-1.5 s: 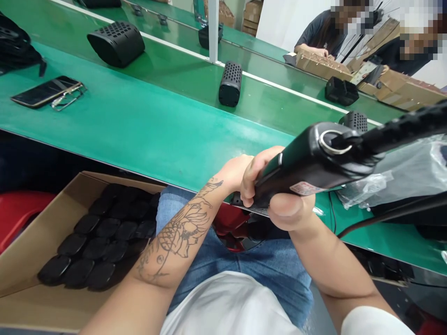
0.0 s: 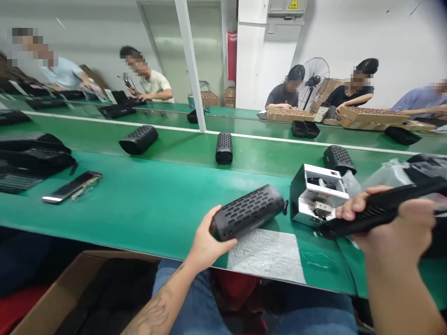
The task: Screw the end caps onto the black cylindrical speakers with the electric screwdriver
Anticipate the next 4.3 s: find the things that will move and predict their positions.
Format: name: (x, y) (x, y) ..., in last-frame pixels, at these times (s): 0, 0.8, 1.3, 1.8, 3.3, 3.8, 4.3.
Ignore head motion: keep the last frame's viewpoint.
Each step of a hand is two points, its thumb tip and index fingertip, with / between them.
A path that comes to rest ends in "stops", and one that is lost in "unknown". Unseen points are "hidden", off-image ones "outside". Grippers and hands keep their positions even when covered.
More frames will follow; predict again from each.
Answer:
black electric screwdriver: (384, 208) (344, 230) (376, 246) outside (389, 283) (375, 202) (371, 284)
black cylindrical speaker: (248, 212) (265, 147) (271, 157) stops
black cylindrical speaker: (223, 148) (223, 148) (227, 148) (261, 249) (267, 253) (269, 250) (268, 249)
left hand: (234, 237)/(222, 206) (257, 156)/(242, 149) (231, 160)/(213, 155) (232, 274)/(236, 230) (241, 277)/(245, 232) (244, 276)/(241, 234) (247, 277)/(240, 236)
right hand: (399, 193)/(370, 195) (367, 229)/(329, 216) (415, 257)/(355, 234) outside/(441, 277) outside/(367, 267) (389, 192)/(353, 194) outside/(378, 261)

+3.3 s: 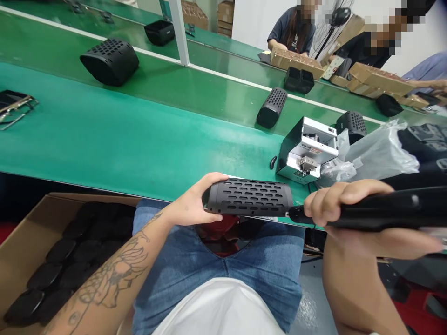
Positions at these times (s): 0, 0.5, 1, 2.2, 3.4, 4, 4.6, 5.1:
black electric screwdriver: (377, 210) (372, 150) (367, 209) (324, 194) (368, 191) (259, 182) (247, 179) (366, 143)
left hand: (221, 215)/(228, 178) (224, 215)/(225, 179) (227, 215)/(223, 181) (228, 216)/(224, 181) (231, 215)/(229, 178) (232, 217)/(229, 179) (232, 217)/(229, 180) (237, 240)/(221, 211)
right hand: outside/(356, 199) (394, 138)/(351, 142) unknown

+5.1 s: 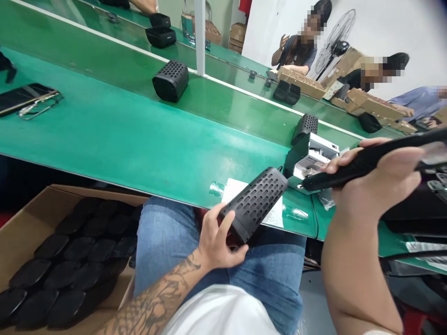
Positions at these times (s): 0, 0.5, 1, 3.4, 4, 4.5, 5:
black electric screwdriver: (374, 161) (373, 165) (405, 229) (365, 201) (345, 192) (340, 191) (348, 189)
black cylindrical speaker: (254, 204) (264, 205) (251, 194) stops
left hand: (246, 243)/(235, 213) (275, 254)/(295, 243) (284, 215)/(272, 180) (260, 215)/(271, 182) stops
right hand: (425, 146)/(369, 149) (410, 156)/(368, 159) outside/(424, 213) (430, 211)/(348, 185) (356, 201)/(308, 185) (334, 210)/(301, 192) (386, 218)/(311, 185)

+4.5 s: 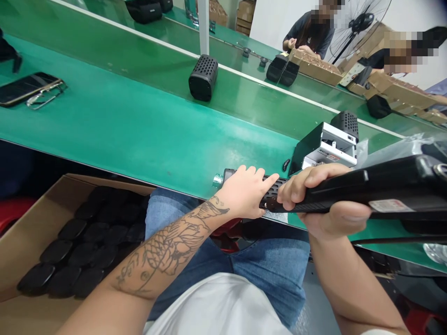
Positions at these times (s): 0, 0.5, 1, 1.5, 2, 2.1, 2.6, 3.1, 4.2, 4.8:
black electric screwdriver: (363, 190) (376, 188) (392, 157) (420, 208) (318, 175) (304, 174) (293, 181) (386, 150) (341, 182) (361, 200)
black cylindrical speaker: (257, 190) (258, 190) (272, 195) (268, 196) (254, 192) (253, 193) (253, 193) (267, 195) (267, 98) (282, 99)
black cylindrical speaker: (203, 77) (203, 77) (203, 77) (203, 77) (203, 77) (203, 77) (203, 77) (203, 77) (203, 77) (250, 54)
left hand: (265, 208)/(275, 177) (265, 208)/(275, 177) (277, 214)/(288, 180) (242, 217)/(246, 171) (244, 214)/(246, 177) (244, 213)/(247, 177) (243, 212)/(247, 176) (242, 214)/(245, 175) (265, 117)/(250, 98) (245, 98)/(222, 85)
right hand: (356, 213)/(313, 189) (430, 228)/(325, 181) (396, 140)/(373, 153) unknown

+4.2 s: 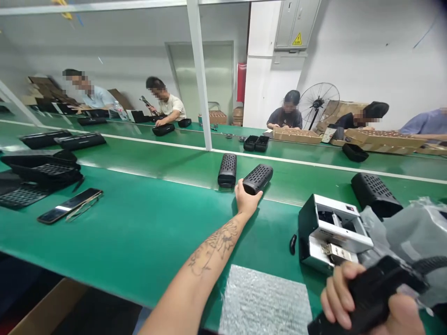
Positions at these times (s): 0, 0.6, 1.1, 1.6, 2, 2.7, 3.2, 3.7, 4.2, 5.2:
black electric screwdriver: (363, 298) outside outside hidden hidden (413, 268) hidden outside outside outside
black cylindrical speaker: (257, 180) (293, 213) stops
black cylindrical speaker: (227, 170) (231, 167) (232, 205) (268, 323) (269, 324) (267, 321) (266, 324) (265, 323) (265, 323) (273, 323)
left hand: (260, 192)/(243, 178) (241, 176)/(220, 171) (218, 226)/(208, 200) outside/(237, 276) outside/(238, 275) outside/(230, 272) outside/(229, 272) outside/(230, 274) outside/(230, 276) outside/(236, 276)

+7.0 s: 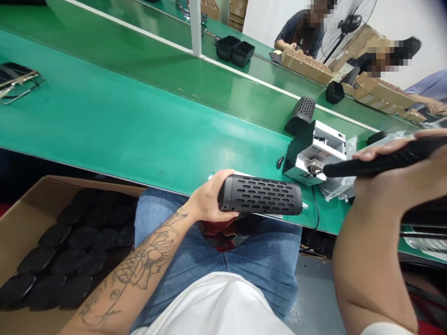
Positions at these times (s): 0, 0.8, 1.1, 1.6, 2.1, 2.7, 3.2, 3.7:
black electric screwdriver: (388, 160) hidden hidden (293, 186) (290, 191) (414, 197) (381, 154) (428, 229)
black cylindrical speaker: (260, 195) (260, 195) (261, 194) (249, 193) (247, 193) (252, 193) (258, 206) (253, 189)
left hand: (235, 213)/(236, 173) (235, 212)/(233, 171) (236, 213)/(233, 171) (238, 216)/(234, 172) (238, 215)/(235, 173) (237, 225)/(222, 189) (262, 244)/(287, 242) (271, 209)/(278, 178)

